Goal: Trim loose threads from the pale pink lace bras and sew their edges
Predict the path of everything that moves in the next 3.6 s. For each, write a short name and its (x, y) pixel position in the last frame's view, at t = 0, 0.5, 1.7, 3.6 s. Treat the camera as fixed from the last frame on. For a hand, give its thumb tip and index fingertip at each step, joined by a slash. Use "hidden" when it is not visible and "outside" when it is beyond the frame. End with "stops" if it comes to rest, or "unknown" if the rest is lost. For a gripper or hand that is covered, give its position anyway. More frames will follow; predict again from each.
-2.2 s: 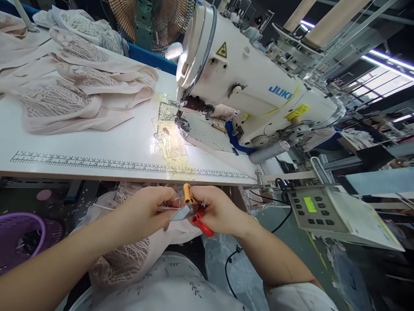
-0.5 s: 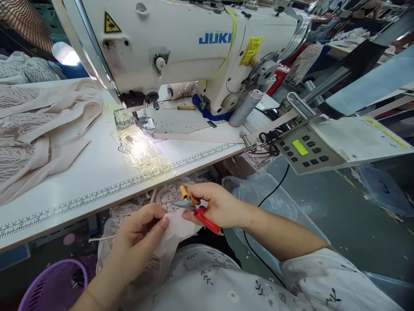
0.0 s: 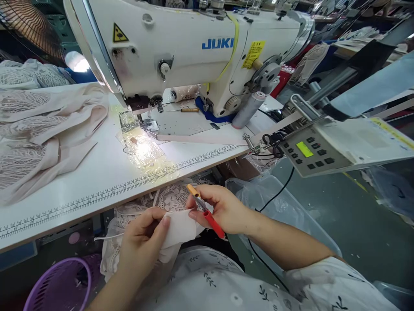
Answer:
red and orange handled scissors: (204, 209) (208, 209) (214, 216) hidden
pale pink lace bra: (165, 242) (167, 245) (168, 246) (152, 244)
left hand: (169, 217)/(170, 225) (174, 214)/(172, 220) (170, 220)/(172, 224) (157, 280)/(173, 254)
right hand: (191, 216)/(198, 212) (194, 218)/(206, 213) (208, 235)/(226, 220) unknown

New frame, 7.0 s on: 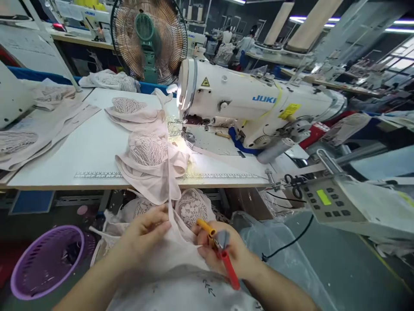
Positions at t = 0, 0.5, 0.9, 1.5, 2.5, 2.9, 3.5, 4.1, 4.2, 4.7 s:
red and orange handled scissors: (208, 236) (210, 213) (201, 210) (207, 217) (209, 217) (210, 223) (206, 221) (205, 218) (201, 218) (204, 225)
pale pink lace bra: (165, 255) (164, 241) (161, 243) (170, 229) (170, 231) (171, 231) (175, 228) (167, 238) (167, 239) (165, 237)
left hand: (171, 223)/(171, 236) (174, 219)/(172, 232) (169, 222)/(164, 236) (174, 210)/(182, 212) (172, 215)/(167, 214) (172, 213)/(165, 199) (178, 216)/(183, 201) (181, 214)/(177, 221) (183, 217)/(178, 222) (182, 211)/(175, 218)

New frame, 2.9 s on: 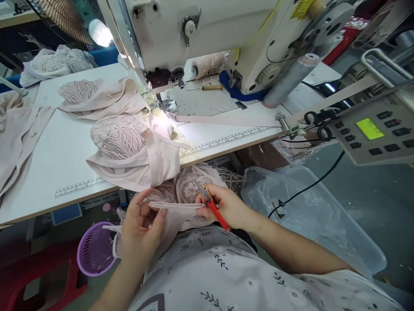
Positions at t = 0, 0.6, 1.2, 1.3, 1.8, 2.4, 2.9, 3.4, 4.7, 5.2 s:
red and orange handled scissors: (211, 205) (204, 207) (202, 203) (197, 205) (203, 211) (202, 198) (224, 203) (231, 211) (257, 165) outside
pale pink lace bra: (171, 225) (169, 223) (163, 235) (164, 236) (162, 234) (167, 231) (185, 222) (185, 220) (162, 223) (76, 288)
left hand: (164, 209)/(152, 195) (167, 214)/(167, 196) (172, 210)/(170, 217) (174, 212)/(171, 219) (171, 207)/(167, 215) (175, 203)/(171, 212) (193, 202)/(192, 208) (190, 198)/(191, 207) (163, 230)/(146, 210) unknown
right hand: (195, 219)/(205, 205) (196, 215)/(200, 205) (187, 221)/(192, 214) (183, 222)/(190, 214) (192, 225)/(200, 214) (182, 222)/(191, 206) (227, 231)/(230, 208) (223, 240)/(241, 211) (199, 198)/(218, 204) (298, 139)/(281, 159)

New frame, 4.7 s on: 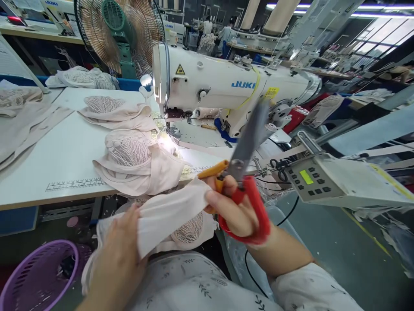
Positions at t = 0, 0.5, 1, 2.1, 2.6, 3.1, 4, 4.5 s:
red and orange handled scissors: (241, 177) (321, 173) (223, 171) (209, 259) (218, 248) (208, 228) (193, 199) (198, 211)
pale pink lace bra: (158, 225) (90, 255) (161, 231) hidden hidden hidden hidden hidden
pale pink lace bra: (137, 162) (137, 162) (137, 162) (147, 258) (166, 257) (166, 255) (158, 249) (164, 238)
right hand: (202, 195)/(214, 202) (263, 168)/(255, 181) (208, 173)/(217, 173) (186, 269)/(194, 264) (202, 244)/(213, 245) unknown

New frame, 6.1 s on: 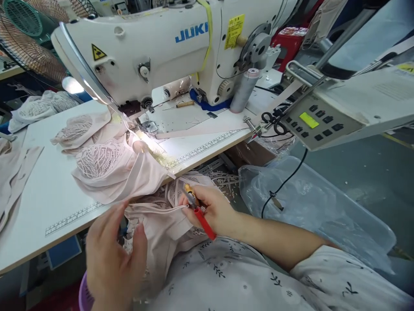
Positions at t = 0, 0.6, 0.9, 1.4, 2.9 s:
red and orange handled scissors: (196, 209) (184, 208) (188, 194) (204, 205) (210, 197)
pale pink lace bra: (158, 233) (163, 242) (159, 242) (172, 237) (166, 238)
left hand: (149, 230)/(143, 204) (166, 212)/(168, 222) (163, 211)/(165, 216) (177, 210)/(178, 213) (174, 206)/(176, 211)
right hand: (183, 213)/(188, 209) (180, 223)/(188, 214) (178, 221)/(184, 209) (196, 229)/(206, 208) (198, 221)/(224, 201)

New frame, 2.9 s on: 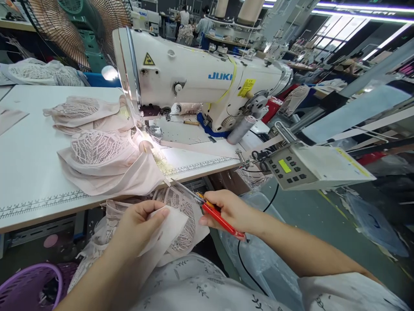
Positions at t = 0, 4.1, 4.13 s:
red and orange handled scissors: (208, 207) (200, 232) (199, 229)
pale pink lace bra: (109, 160) (145, 269) (145, 269)
left hand: (171, 210)/(169, 216) (151, 226)/(139, 244) (151, 227)/(140, 245)
right hand: (195, 227)/(218, 214) (197, 266)/(188, 237) (203, 269)/(190, 235)

